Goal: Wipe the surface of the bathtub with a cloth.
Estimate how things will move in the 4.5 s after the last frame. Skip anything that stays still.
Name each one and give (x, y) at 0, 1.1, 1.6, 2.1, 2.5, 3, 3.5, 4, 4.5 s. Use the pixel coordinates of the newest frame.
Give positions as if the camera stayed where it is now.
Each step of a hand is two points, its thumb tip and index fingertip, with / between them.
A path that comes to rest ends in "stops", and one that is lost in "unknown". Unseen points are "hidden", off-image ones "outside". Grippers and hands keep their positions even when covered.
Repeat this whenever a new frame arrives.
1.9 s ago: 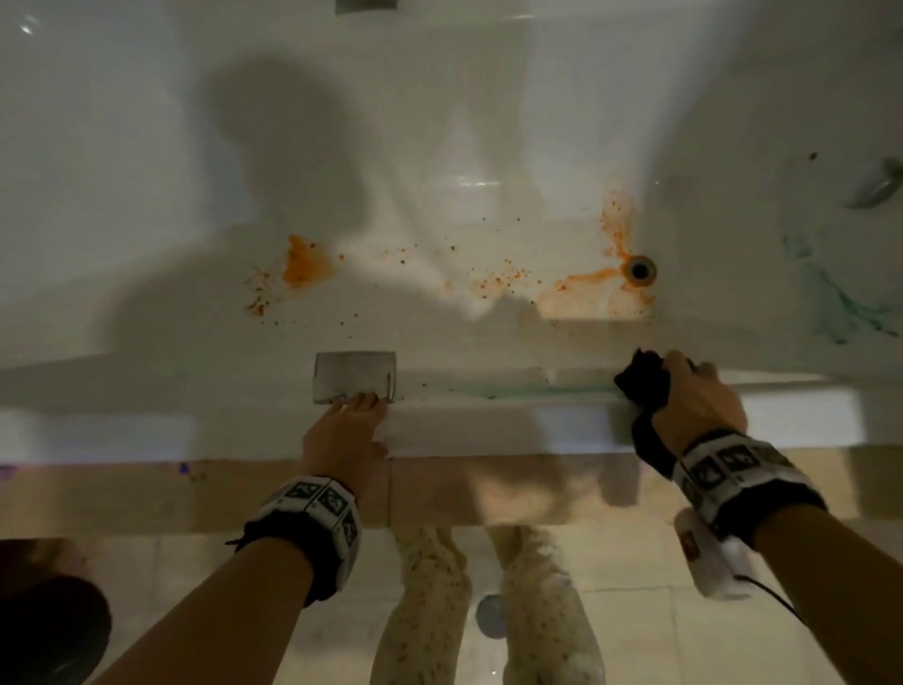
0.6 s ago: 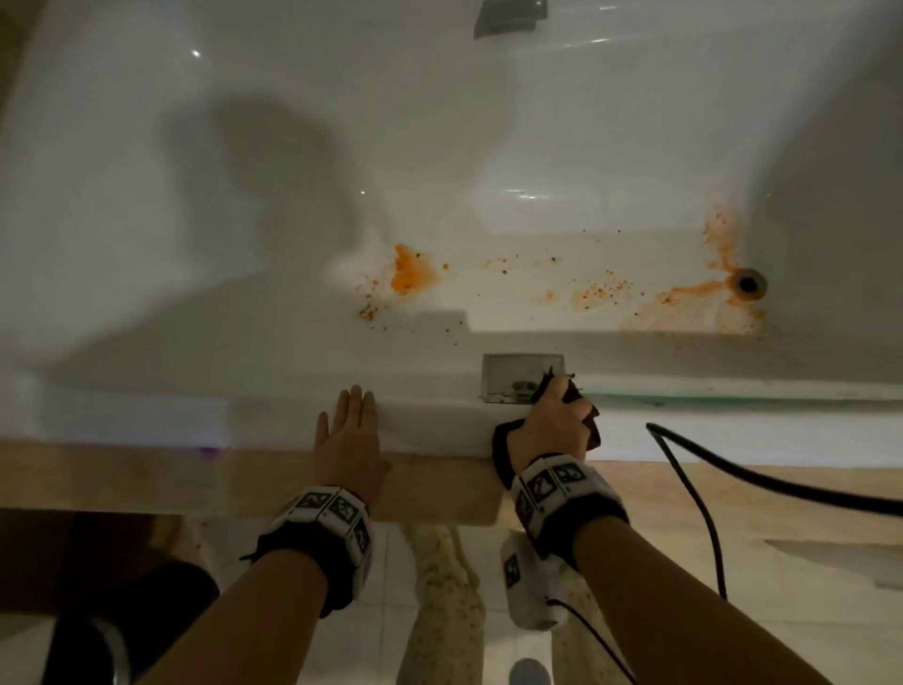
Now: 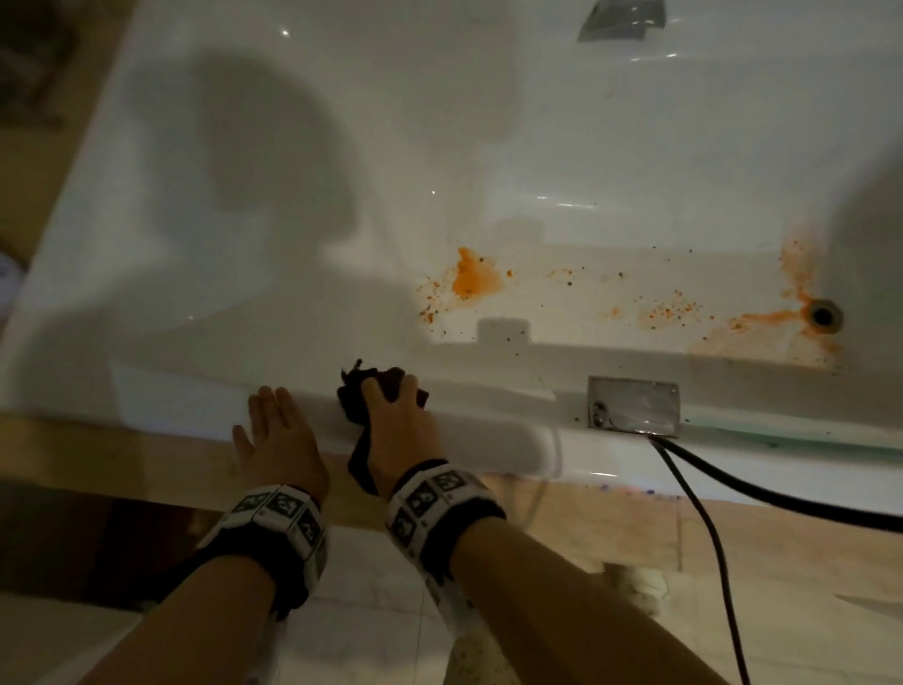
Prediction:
black cloth: (367, 407) (746, 457) outside (762, 394) (684, 415) (820, 404) (782, 426) outside outside
left hand: (302, 449)/(272, 386) (581, 465)/(573, 404) (755, 472)/(721, 419) (746, 474)/(679, 391) (739, 474)/(664, 391) (746, 474)/(663, 390) (741, 475)/(667, 390) (781, 471)/(743, 384) outside/(892, 420)
right hand: (375, 437)/(366, 382) (765, 556)/(742, 463) outside (777, 383)/(730, 368) (696, 426)/(662, 404) (830, 374)/(801, 399) (791, 393)/(740, 423) outside outside

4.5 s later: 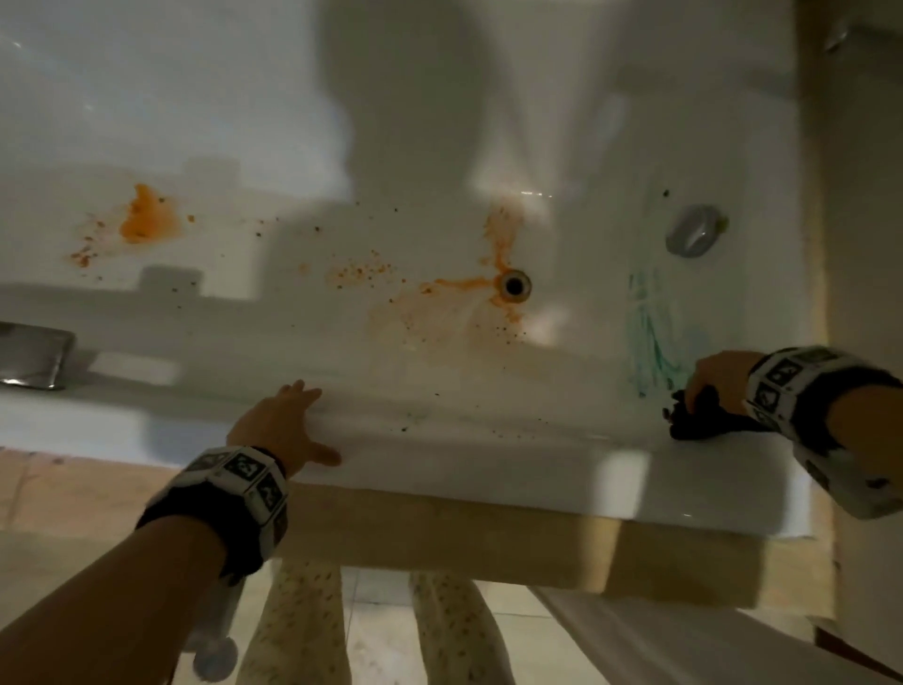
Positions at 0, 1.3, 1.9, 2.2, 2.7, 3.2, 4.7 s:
black cloth: (705, 418) (551, 419) (366, 403) (386, 409) (322, 373) (298, 414) (609, 286)
left hand: (342, 453)/(321, 379) (338, 446)/(306, 371) (331, 448)/(300, 361) (332, 450)/(294, 354) (315, 439)/(275, 344) (275, 444)/(243, 339) (396, 402)/(374, 322)
right hand: (704, 393)/(680, 401) (561, 387)/(535, 417) (365, 375)/(346, 374) (397, 386)/(362, 398) (330, 353)/(341, 362) (298, 391)/(294, 390) (625, 265)/(610, 258)

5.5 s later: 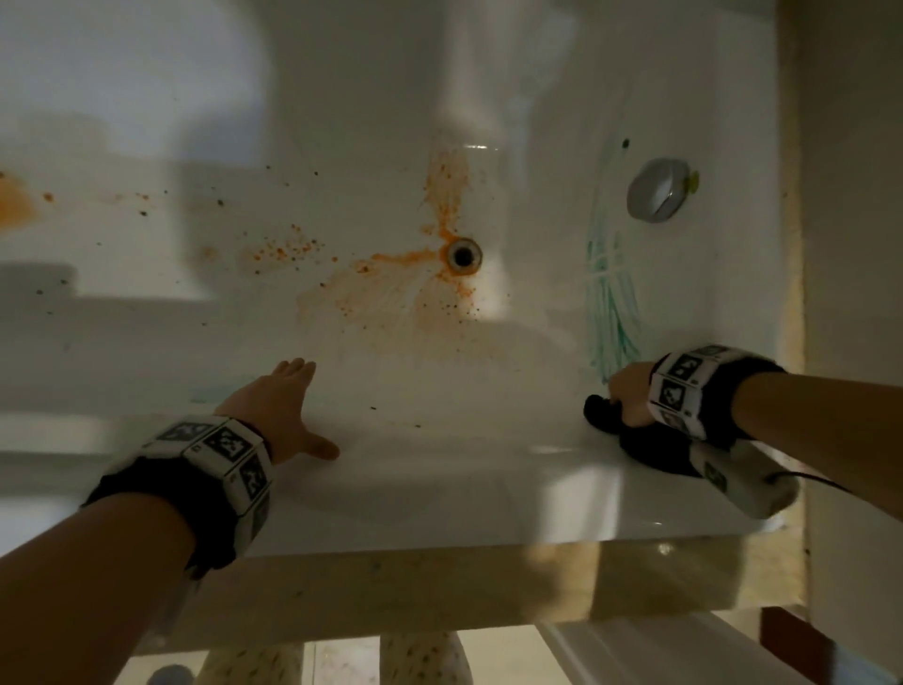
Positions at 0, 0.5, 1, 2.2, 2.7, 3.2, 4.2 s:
black cloth: (642, 438) (475, 429) (414, 406) (359, 403) (239, 341) (410, 400) (83, 452)
left hand: (346, 446)/(314, 350) (246, 442)/(209, 354) (162, 429)/(161, 345) (23, 436)/(51, 346) (25, 436)/(42, 350) (24, 438)/(47, 345) outside
right hand: (616, 413)/(634, 412) (454, 405)/(466, 401) (386, 401)/(413, 402) (336, 387)/(351, 385) (176, 341)/(228, 354) (374, 381)/(397, 384) (100, 416)/(33, 441)

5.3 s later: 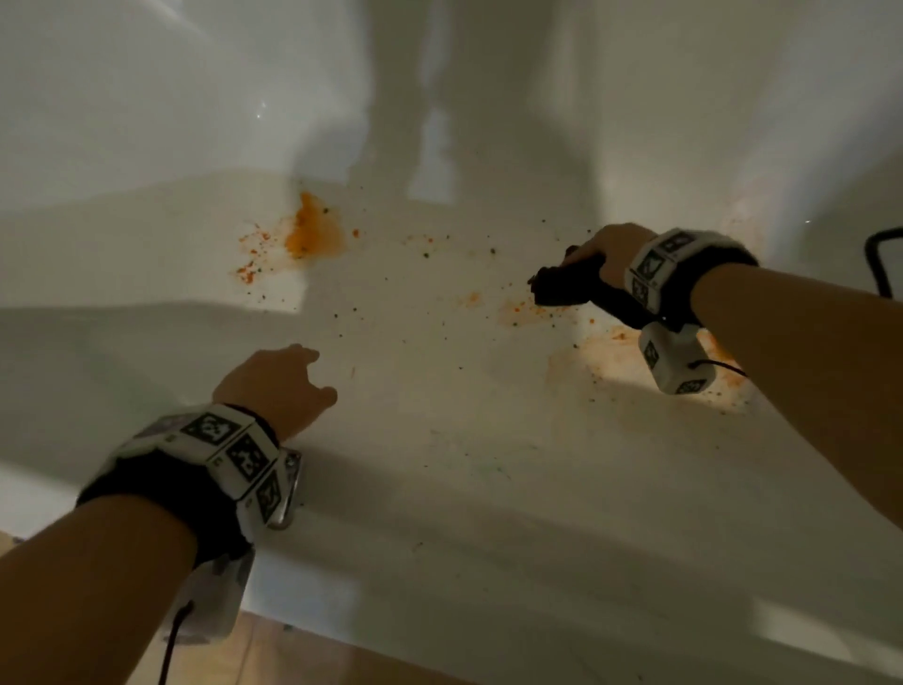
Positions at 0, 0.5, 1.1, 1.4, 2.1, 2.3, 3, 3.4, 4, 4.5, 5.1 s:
black cloth: (581, 287) (730, 350) (693, 341) (621, 370) (492, 441) (479, 419) (443, 400) (405, 423) (255, 404) (487, 390) (589, 464)
left hand: (331, 383)/(315, 340) (344, 307)/(337, 267) (491, 265)/(483, 234) (501, 284)/(497, 251) (353, 421)/(352, 387) (310, 445)/(312, 402) (266, 408)/(296, 372) (174, 421)/(229, 377) (170, 417)/(205, 365) (225, 419)/(263, 372) (228, 414)/(265, 377)
right hand: (586, 269)/(565, 273) (683, 337)/(700, 338) (694, 324)/(673, 316) (641, 348)/(591, 346) (462, 448)/(478, 447) (480, 406)/(441, 398) (437, 389)/(418, 388) (395, 408)/(388, 415) (248, 392)/(234, 388) (470, 404)/(492, 405) (550, 441)/(582, 452)

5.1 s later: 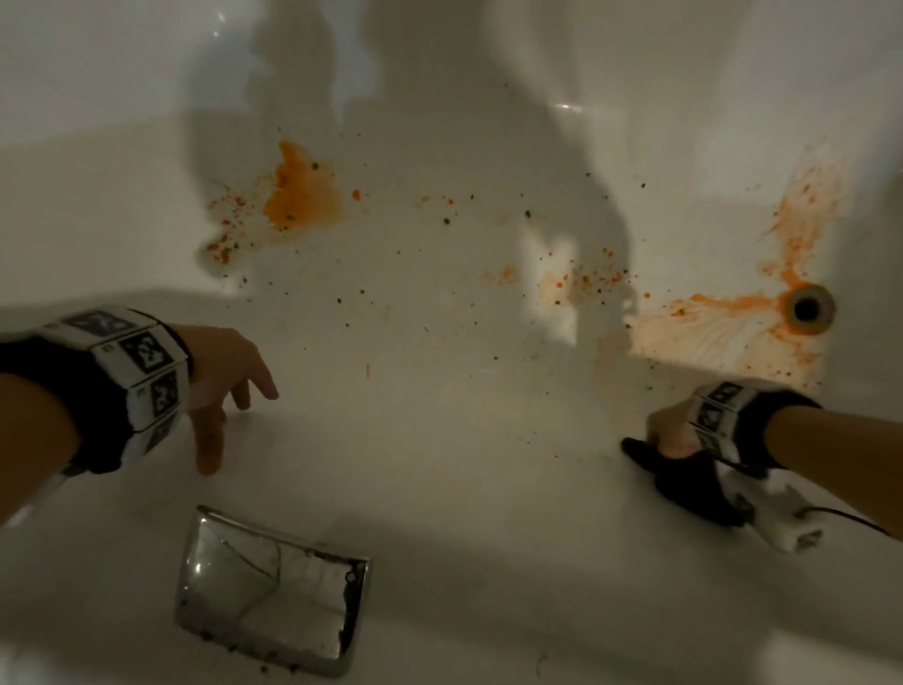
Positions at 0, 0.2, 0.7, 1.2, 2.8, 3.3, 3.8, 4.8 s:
black cloth: (684, 479) (539, 443) (633, 445) (421, 414) (469, 480) (454, 458) (432, 413) (218, 348)
left hand: (227, 458)/(269, 394) (252, 421)/(282, 384) (227, 470)/(272, 388) (231, 463)/(264, 379) outside (55, 400)/(122, 377) (126, 363)/(152, 372) (55, 270)/(102, 253)
right hand: (630, 450)/(671, 464) (524, 416)/(527, 419) (585, 423)/(619, 424) (416, 394)/(410, 395) (465, 461)/(437, 463) (434, 432)/(409, 416) (425, 412)/(423, 406) (192, 336)/(211, 337)

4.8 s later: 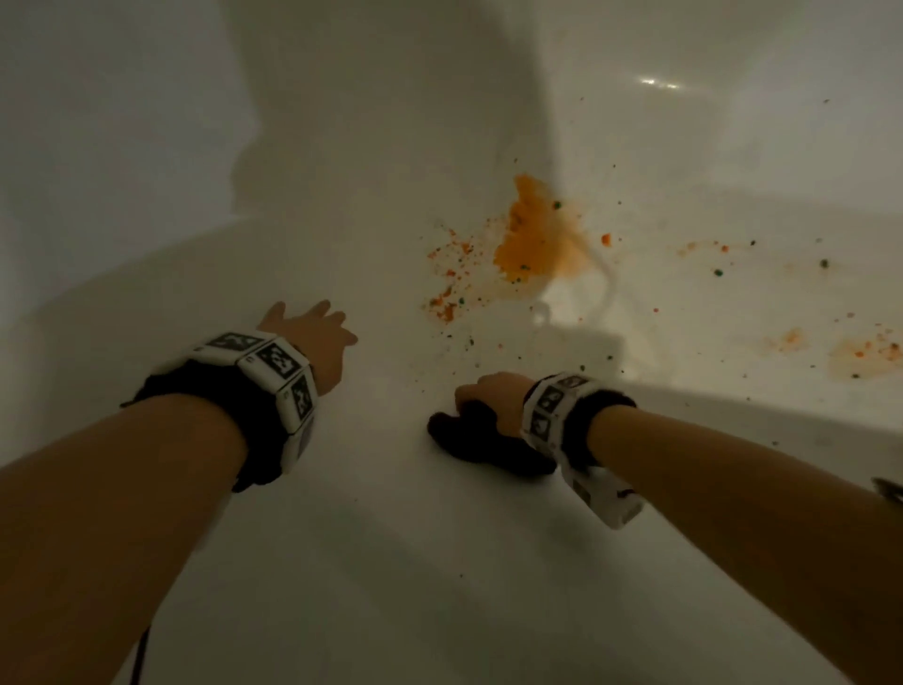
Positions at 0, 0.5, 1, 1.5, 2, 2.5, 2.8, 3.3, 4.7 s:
black cloth: (484, 442) (382, 487) (460, 231) outside (514, 240) (475, 227) (496, 64) (478, 305) (450, 305)
left hand: (330, 361)/(357, 329) (317, 298)/(338, 253) (329, 243)/(341, 166) (340, 243)/(343, 152) (335, 231)/(347, 149) (340, 231)/(351, 147) (349, 233)/(351, 149) (344, 241)/(350, 152) (342, 245)/(325, 149)
right hand: (460, 430)/(466, 425) (377, 464)/(348, 453) (475, 254)/(462, 212) outside (534, 229)/(490, 211) (493, 236)/(459, 214) (507, 107)/(498, 58) (480, 303)/(441, 299) (465, 318)/(427, 302)

